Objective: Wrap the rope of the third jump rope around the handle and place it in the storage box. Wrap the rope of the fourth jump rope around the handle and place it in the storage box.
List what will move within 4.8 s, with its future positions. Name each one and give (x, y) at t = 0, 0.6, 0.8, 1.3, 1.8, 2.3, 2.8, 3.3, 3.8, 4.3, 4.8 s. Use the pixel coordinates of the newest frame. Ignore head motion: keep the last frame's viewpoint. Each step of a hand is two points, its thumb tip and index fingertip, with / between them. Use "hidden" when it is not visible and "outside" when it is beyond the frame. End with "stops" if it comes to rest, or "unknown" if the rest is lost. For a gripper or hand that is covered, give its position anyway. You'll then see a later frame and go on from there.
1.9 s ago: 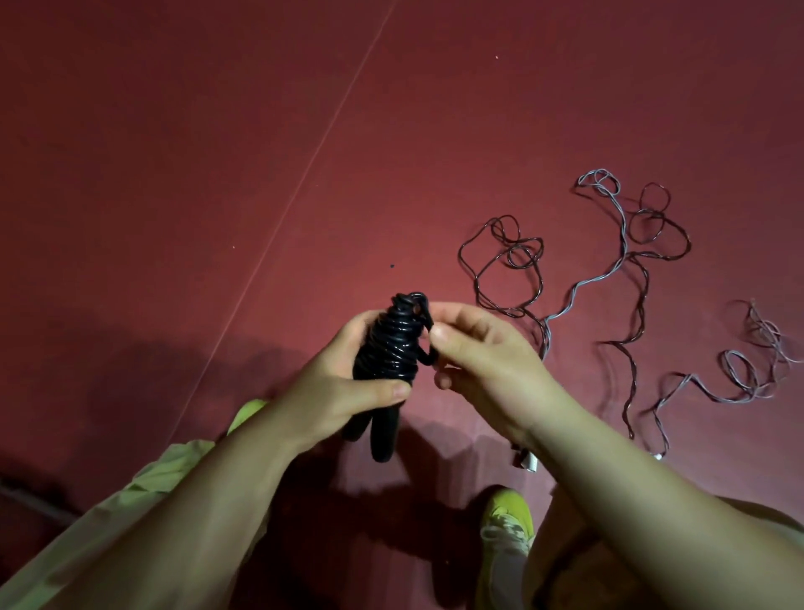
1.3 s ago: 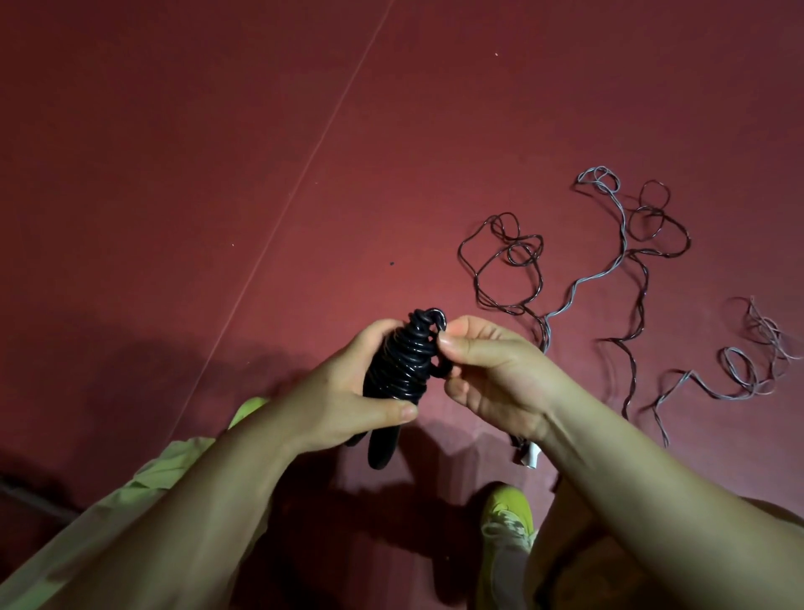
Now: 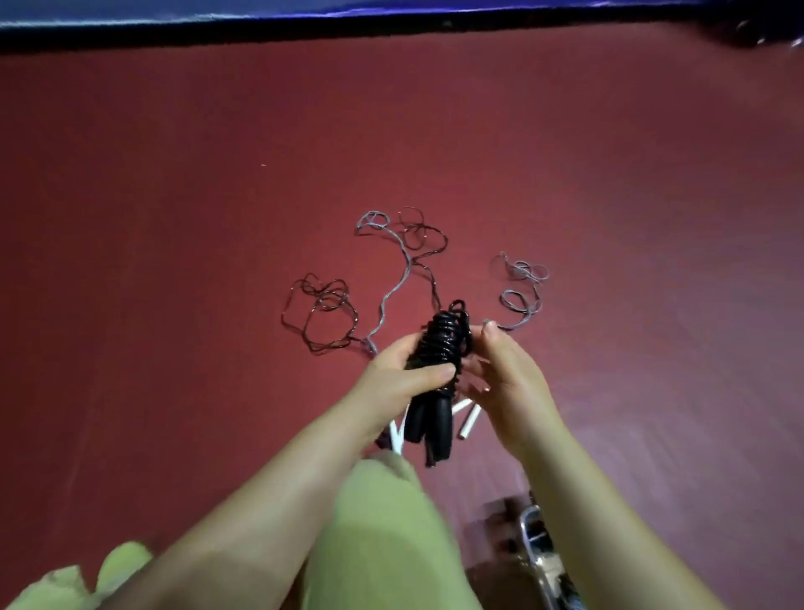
black jump rope with thick handles: (438, 365) (606, 567) (593, 582) (569, 559) hidden hidden hidden hidden hidden hidden hidden
black jump rope with flared handles: (342, 333) (342, 333) (342, 333) (342, 333) (342, 333) (372, 427) (353, 440) (292, 392) (243, 436) (186, 410) (229, 427)
left hand: (451, 376)/(455, 341) (607, 538)/(573, 508) (592, 535)/(558, 512) (595, 486)/(574, 470) (403, 357)/(394, 353) (307, 413)/(309, 419) (289, 405)/(304, 430) (271, 382)/(273, 397) (178, 432)/(199, 456) (68, 407)/(125, 390) (198, 434)/(185, 432)
right hand: (475, 321)/(448, 335) (621, 561)/(623, 564) (603, 567)/(608, 582) (578, 519)/(588, 529) (428, 376)/(428, 370) (342, 405)/(351, 407) (324, 416)/(330, 422) (265, 350)/(274, 365) (163, 366)/(191, 399) (136, 357)/(140, 425) (165, 402)/(158, 404)

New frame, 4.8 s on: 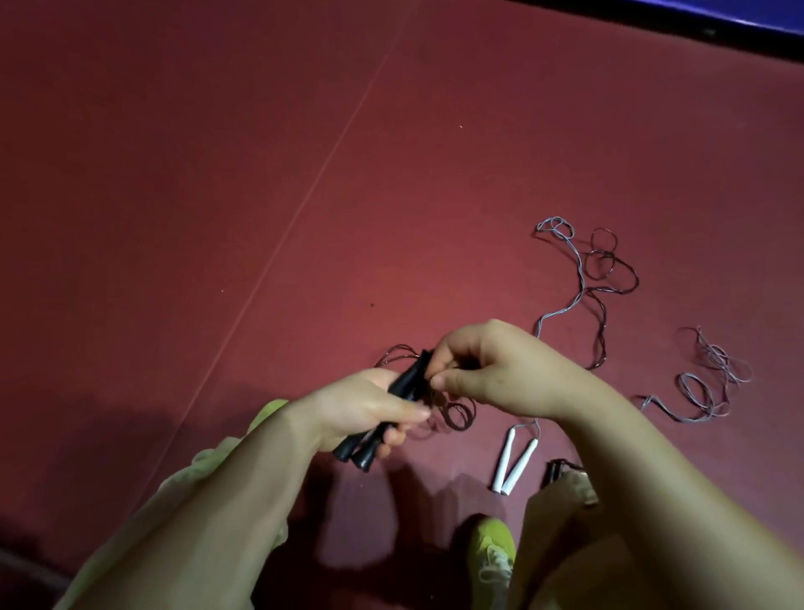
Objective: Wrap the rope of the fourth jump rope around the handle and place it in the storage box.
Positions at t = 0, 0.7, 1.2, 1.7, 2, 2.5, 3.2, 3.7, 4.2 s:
black jump rope with flared handles: (400, 396) (407, 382) (405, 377) (398, 368) (421, 364) (457, 411) (415, 363) (416, 360) (423, 357)
left hand: (426, 418)/(421, 412) (423, 379)/(437, 385) (412, 332)/(431, 369) (403, 341)/(400, 365) (420, 366)/(415, 379) (450, 409)/(454, 424) (410, 342)/(418, 367) (413, 339)/(423, 387) (415, 363)/(402, 390)
right hand: (428, 378)/(430, 381) (442, 362)/(432, 347) (428, 339)/(462, 360) (448, 361)/(432, 352) (445, 380)/(435, 377) (434, 383)/(453, 371) (432, 323)/(429, 365) (446, 321)/(435, 351) (422, 319)/(408, 368)

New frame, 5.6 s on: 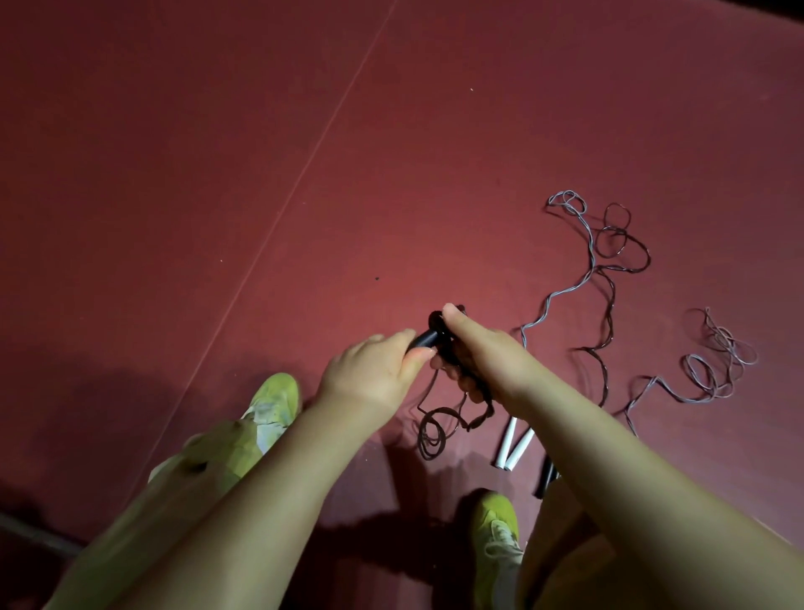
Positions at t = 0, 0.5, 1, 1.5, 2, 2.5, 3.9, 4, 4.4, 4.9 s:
black jump rope with flared handles: (436, 337) (440, 342) (433, 334) (437, 339) (428, 334) (433, 340) (456, 333) (458, 333) (437, 335) (434, 322)
left hand: (425, 339)/(413, 334) (441, 355)/(445, 380) (433, 358)/(425, 361) (425, 318)/(455, 367) (435, 344)/(420, 366) (449, 362)/(432, 365) (421, 320)/(475, 402) (418, 314)/(474, 403) (416, 324)/(437, 379) (417, 319)/(411, 363)
right hand: (437, 303)/(430, 364) (452, 316)/(451, 342) (444, 312)/(433, 348) (455, 293)/(442, 341) (443, 310)/(459, 369) (434, 309)/(455, 365) (469, 318)/(440, 324) (472, 327)/(439, 331) (449, 317)/(443, 353) (441, 316)/(437, 358)

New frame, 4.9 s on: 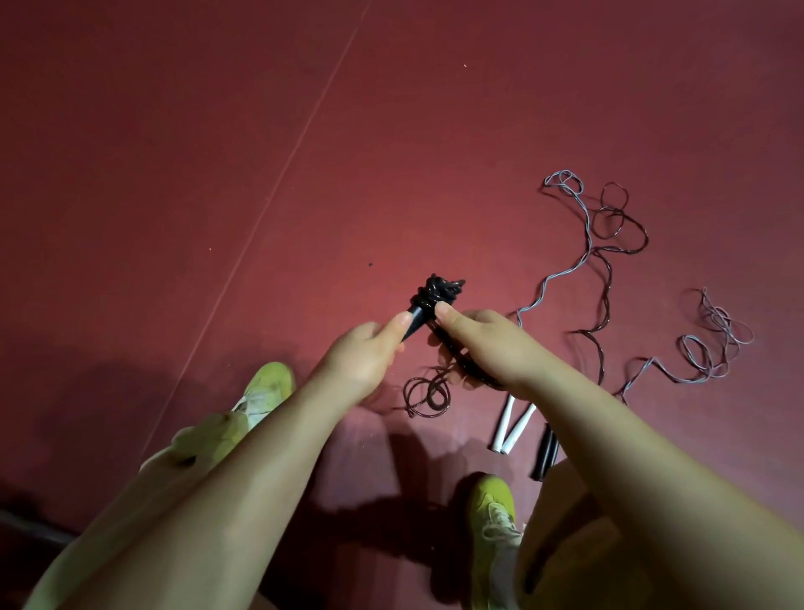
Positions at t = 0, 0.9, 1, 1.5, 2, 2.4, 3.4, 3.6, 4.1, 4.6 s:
black jump rope with flared handles: (426, 308) (433, 320) (433, 323) (430, 317) (471, 326) (491, 362) (501, 333) (509, 348) (533, 354) (491, 345)
left hand: (408, 305)/(403, 350) (412, 312)/(439, 373) (409, 316)/(439, 371) (412, 307)/(428, 357) (450, 333)/(432, 352) (486, 392)/(450, 397) (470, 336)/(468, 381) (481, 354)/(459, 378) (471, 334)/(534, 429) (466, 336)/(479, 404)
right hand: (432, 301)/(430, 345) (439, 307)/(432, 337) (443, 312)/(436, 343) (443, 302)/(458, 347) (481, 316)/(471, 368) (499, 342)/(499, 382) (518, 322)/(507, 383) (530, 321)/(500, 385) (542, 343)/(541, 371) (508, 331)/(497, 390)

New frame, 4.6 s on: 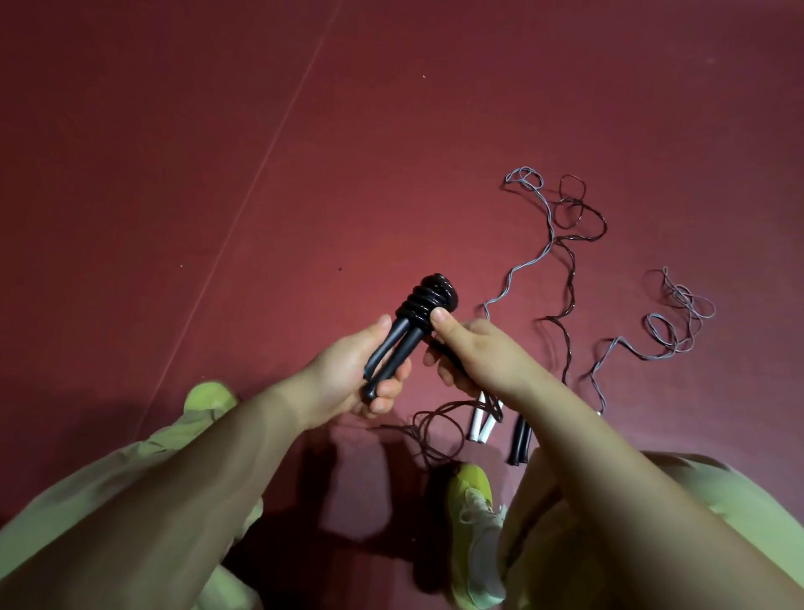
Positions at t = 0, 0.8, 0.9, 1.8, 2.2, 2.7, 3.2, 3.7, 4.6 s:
black jump rope with flared handles: (416, 318) (420, 335) (419, 335) (417, 326) (418, 326) (437, 316) (416, 314) (414, 320) (398, 323)
left hand: (392, 311)/(407, 374) (410, 345)/(379, 358) (415, 351)/(381, 359) (401, 323)/(415, 381) (403, 335)/(382, 366) (389, 305)/(455, 382) (391, 307)/(411, 366) (396, 328)/(380, 361) (381, 310)/(401, 376)
right hand: (430, 304)/(426, 361) (423, 306)/(418, 363) (421, 306)/(423, 355) (427, 306)/(434, 370) (419, 307)/(412, 366) (444, 312)/(423, 326) (426, 303)/(434, 346) (418, 309)/(417, 369) (403, 314)/(397, 365)

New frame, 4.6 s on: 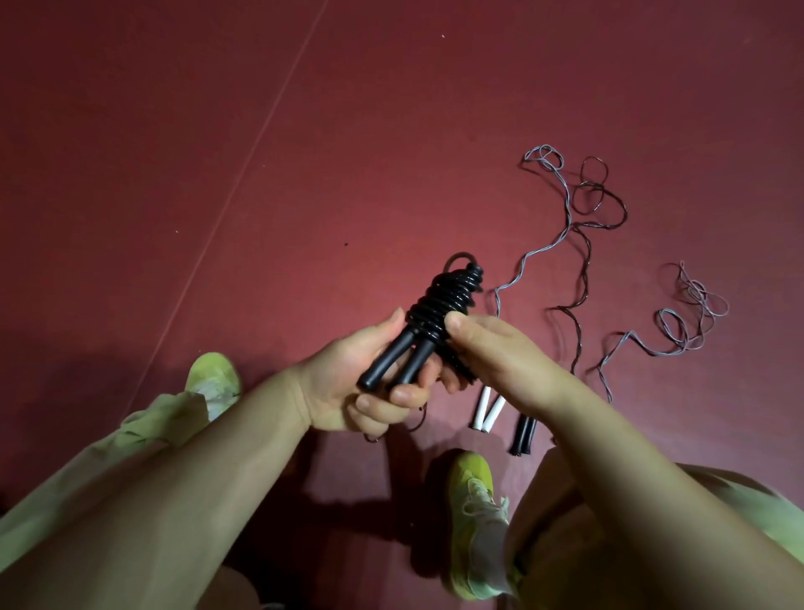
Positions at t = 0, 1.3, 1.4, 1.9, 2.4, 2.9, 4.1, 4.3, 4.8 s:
left hand: (415, 306)/(434, 382) (427, 316)/(445, 382) (428, 312)/(426, 376) (408, 293)/(415, 358) (429, 339)/(384, 351) (423, 326)/(438, 378) (406, 310)/(426, 370) (413, 316)/(417, 362) (408, 326)/(379, 345)
right hand: (437, 311)/(424, 365) (452, 310)/(443, 346) (445, 302)/(442, 352) (445, 299)/(465, 358) (437, 306)/(430, 362) (445, 314)/(440, 343) (443, 312)/(445, 340) (437, 309)/(433, 353) (436, 312)/(427, 361)

